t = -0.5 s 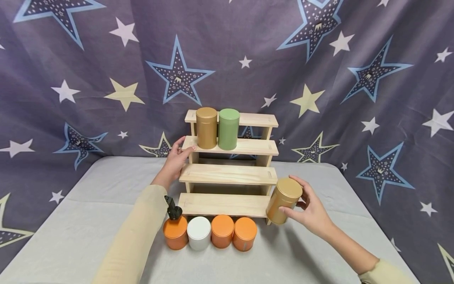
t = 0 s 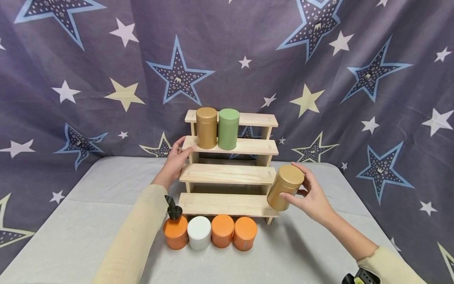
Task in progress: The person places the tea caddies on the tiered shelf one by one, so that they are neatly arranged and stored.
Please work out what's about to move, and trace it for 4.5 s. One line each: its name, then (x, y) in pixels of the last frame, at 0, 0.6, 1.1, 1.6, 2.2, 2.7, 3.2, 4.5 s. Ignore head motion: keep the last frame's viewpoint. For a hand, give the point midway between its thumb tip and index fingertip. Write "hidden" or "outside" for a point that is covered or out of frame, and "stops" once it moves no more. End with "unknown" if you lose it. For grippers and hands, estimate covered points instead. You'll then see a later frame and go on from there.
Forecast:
tall gold tea caddy: (285, 188) (285, 178) (281, 168) (281, 160) (275, 142) (266, 132) (258, 128) (249, 130)
right hand: (282, 178) (282, 168) (277, 157) (278, 149) (272, 131) (263, 122) (255, 118) (245, 120)

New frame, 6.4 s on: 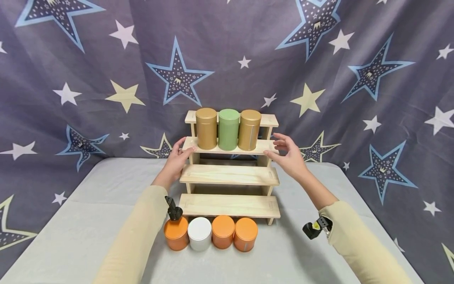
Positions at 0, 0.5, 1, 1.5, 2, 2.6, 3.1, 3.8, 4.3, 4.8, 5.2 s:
short orange tea caddy: (245, 235) (245, 235) (245, 235) (245, 235) (245, 235) (245, 235) (245, 234) (249, 233) (251, 227) (254, 218) (250, 207)
right hand: (265, 143) (263, 160) (259, 185) (253, 209) (250, 229) (246, 234) (238, 230) (240, 227) (244, 221) (246, 213) (242, 202)

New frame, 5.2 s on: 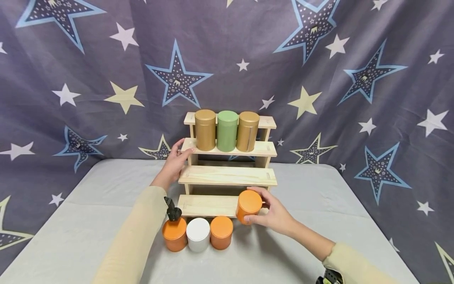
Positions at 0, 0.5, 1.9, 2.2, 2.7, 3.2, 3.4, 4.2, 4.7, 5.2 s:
short orange tea caddy: (248, 207) (238, 193) (210, 169) (207, 167) stops
right hand: (241, 202) (231, 189) (203, 163) (201, 161) (200, 161) (202, 162) (207, 165) (223, 188) (223, 208) (225, 223)

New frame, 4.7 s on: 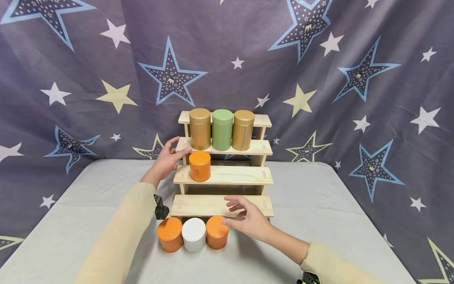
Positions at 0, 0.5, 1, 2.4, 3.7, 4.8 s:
short orange tea caddy: (217, 232) (217, 232) (217, 232) (217, 232) (232, 214) (242, 191)
right hand: (219, 208) (221, 223) (219, 228) (211, 227) (225, 209) (237, 185)

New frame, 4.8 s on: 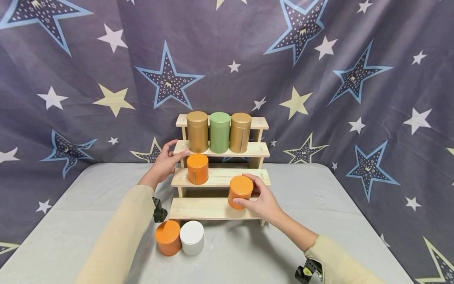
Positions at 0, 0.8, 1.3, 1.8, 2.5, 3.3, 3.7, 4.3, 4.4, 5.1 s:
short orange tea caddy: (240, 192) (239, 178) (236, 172) (239, 170) stops
right hand: (234, 187) (234, 172) (231, 166) (235, 164) (252, 173) stops

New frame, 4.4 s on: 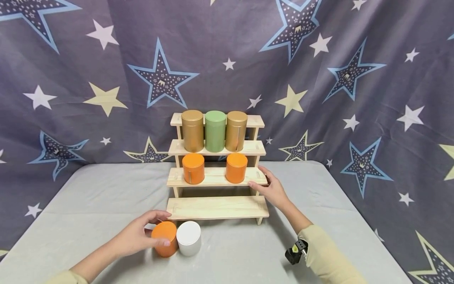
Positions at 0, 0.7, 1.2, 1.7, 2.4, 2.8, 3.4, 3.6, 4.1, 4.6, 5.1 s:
short orange tea caddy: (165, 239) (165, 239) (161, 238) (156, 224) (165, 210) (173, 204) (186, 203) (189, 203) stops
left hand: (166, 227) (164, 236) (160, 232) (155, 219) (163, 205) (171, 200) (184, 200) (187, 200) (189, 200) (185, 201) (173, 209)

